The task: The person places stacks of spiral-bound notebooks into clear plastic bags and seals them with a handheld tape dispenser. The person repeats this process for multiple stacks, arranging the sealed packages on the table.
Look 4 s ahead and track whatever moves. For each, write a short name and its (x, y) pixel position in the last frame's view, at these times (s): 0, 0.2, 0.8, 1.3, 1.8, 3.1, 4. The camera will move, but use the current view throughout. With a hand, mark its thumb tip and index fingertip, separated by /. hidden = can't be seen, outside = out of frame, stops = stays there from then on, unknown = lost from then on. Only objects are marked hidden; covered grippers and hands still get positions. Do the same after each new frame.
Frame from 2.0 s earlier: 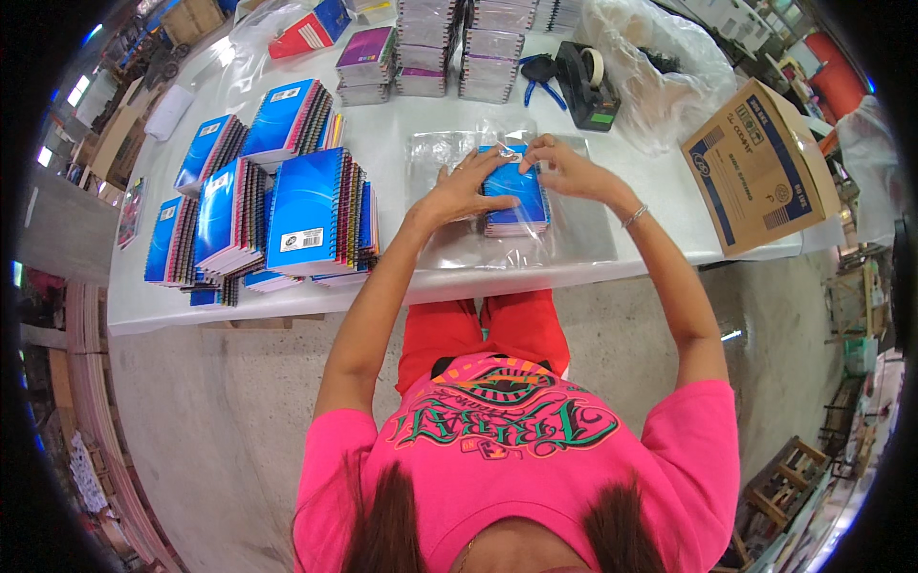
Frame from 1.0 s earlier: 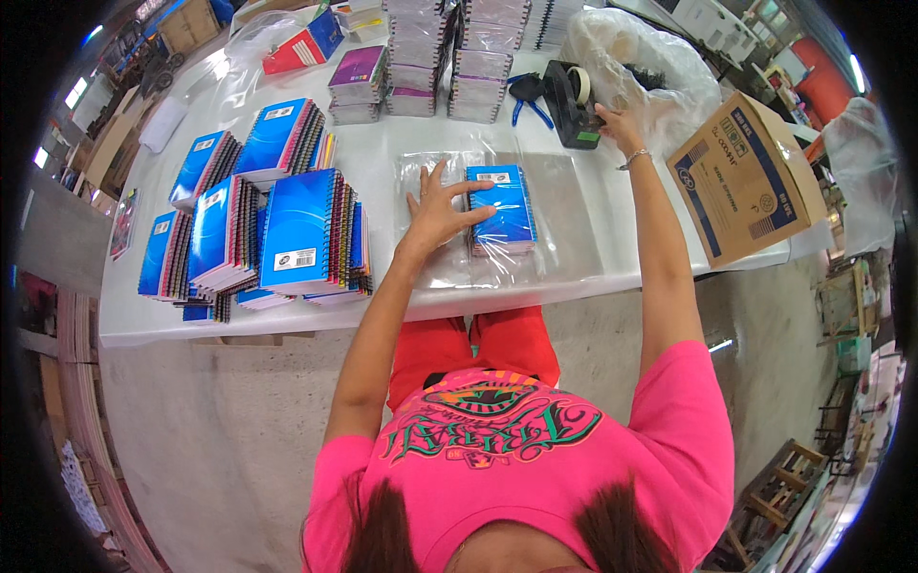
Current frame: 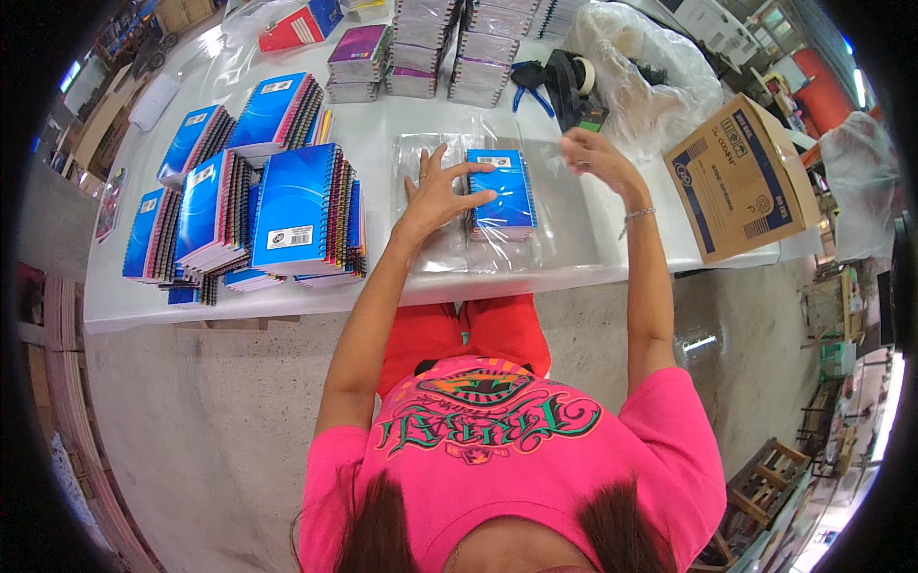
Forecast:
stack of blue spiral notebooks in clear plastic wrap: (501, 192) (502, 195) (498, 193) (521, 181) (499, 189) stops
left hand: (496, 204)/(486, 171) (496, 204)/(486, 168) (482, 191)/(455, 172) (504, 189)/(470, 138) (495, 207)/(450, 155) (492, 160)/(495, 150) (486, 202)/(505, 187)
right hand: (563, 147)/(566, 155) (503, 174)/(512, 177) (511, 168)/(525, 170) (541, 193)/(561, 142) (511, 217)/(546, 164) (520, 185)/(511, 155) (598, 93)/(597, 105)

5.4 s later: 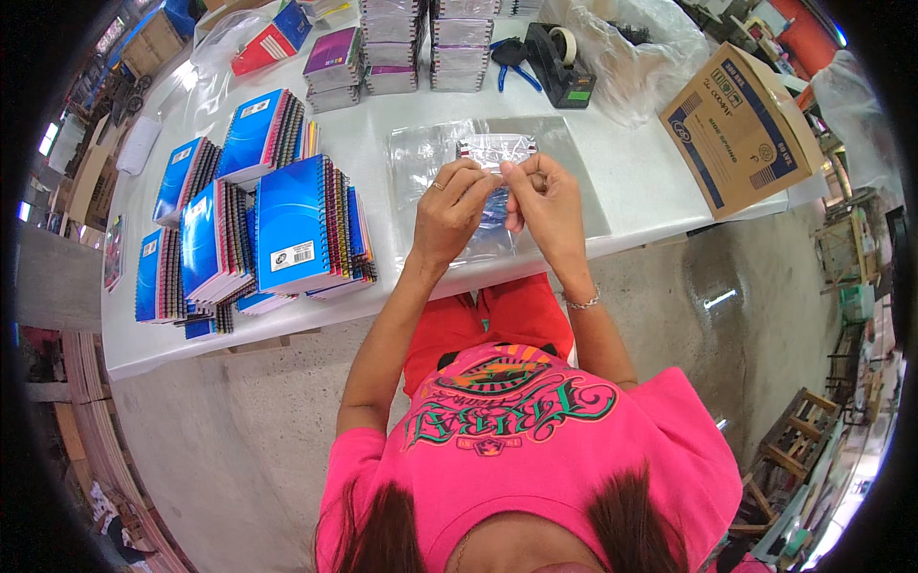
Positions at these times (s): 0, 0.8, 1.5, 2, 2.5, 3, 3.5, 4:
stack of blue spiral notebooks in clear plastic wrap: (496, 172) (505, 172) (488, 174) (485, 180) (483, 187) (487, 181) (487, 185) (484, 178)
left hand: (485, 187)/(495, 179) (524, 185)/(521, 118) (488, 198)/(450, 150) (478, 193)/(433, 134) (447, 103)/(449, 71) (482, 163)/(473, 149) (472, 153)/(458, 127) (481, 202)/(434, 160)
right hand: (505, 166)/(511, 184) (492, 220)/(514, 236) (493, 203)/(507, 138) (504, 223)/(498, 149) (508, 116)/(489, 101) (533, 167)/(530, 147) (524, 151)/(521, 127) (511, 215)/(530, 149)

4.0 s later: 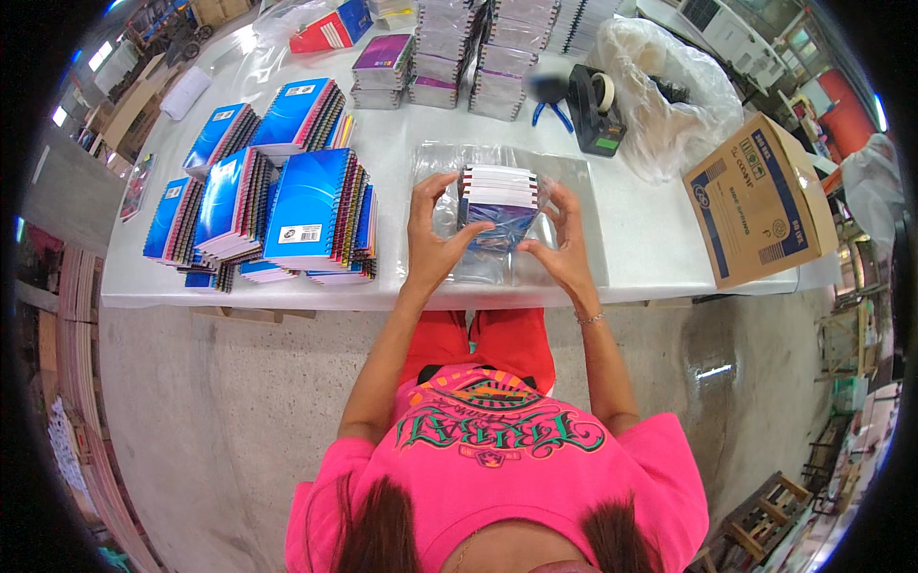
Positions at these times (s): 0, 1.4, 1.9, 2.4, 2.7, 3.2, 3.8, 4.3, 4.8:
left hand: (489, 226)/(453, 177) (493, 161)/(482, 135) (494, 171)/(494, 167) (497, 171)/(496, 166) (499, 184)/(499, 170) (500, 187)/(499, 179) (496, 211)/(500, 196) stops
right hand: (516, 245)/(547, 185) (516, 175)/(519, 139) (515, 173)/(506, 164) (511, 178)/(506, 168) (512, 181)/(509, 175) (506, 207)/(507, 179) (506, 206)/(512, 197) (629, 109)/(625, 120) (623, 110)/(625, 118)

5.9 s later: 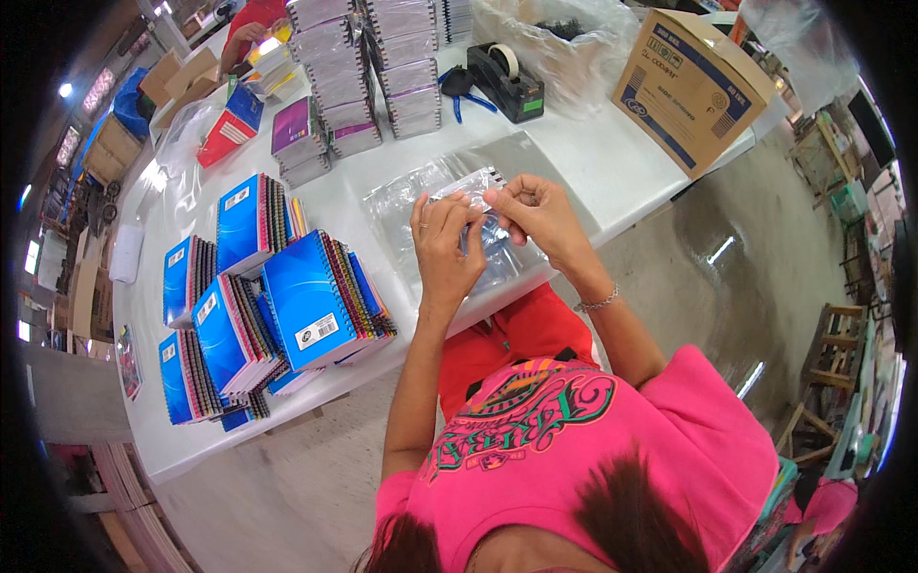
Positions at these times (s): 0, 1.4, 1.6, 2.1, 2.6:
stack of blue spiral notebooks in clear plastic wrap: (476, 209) (481, 206) (482, 204) (474, 213) (239, 92)
left hand: (477, 220)/(476, 213) (475, 238)/(472, 176) (475, 237)/(469, 174) (474, 288)/(443, 247) (468, 339)/(456, 319)
right hand: (489, 193)/(500, 207) (482, 213)/(518, 214) (487, 232)/(523, 203) (479, 216)/(442, 176) (251, 114)/(238, 69)

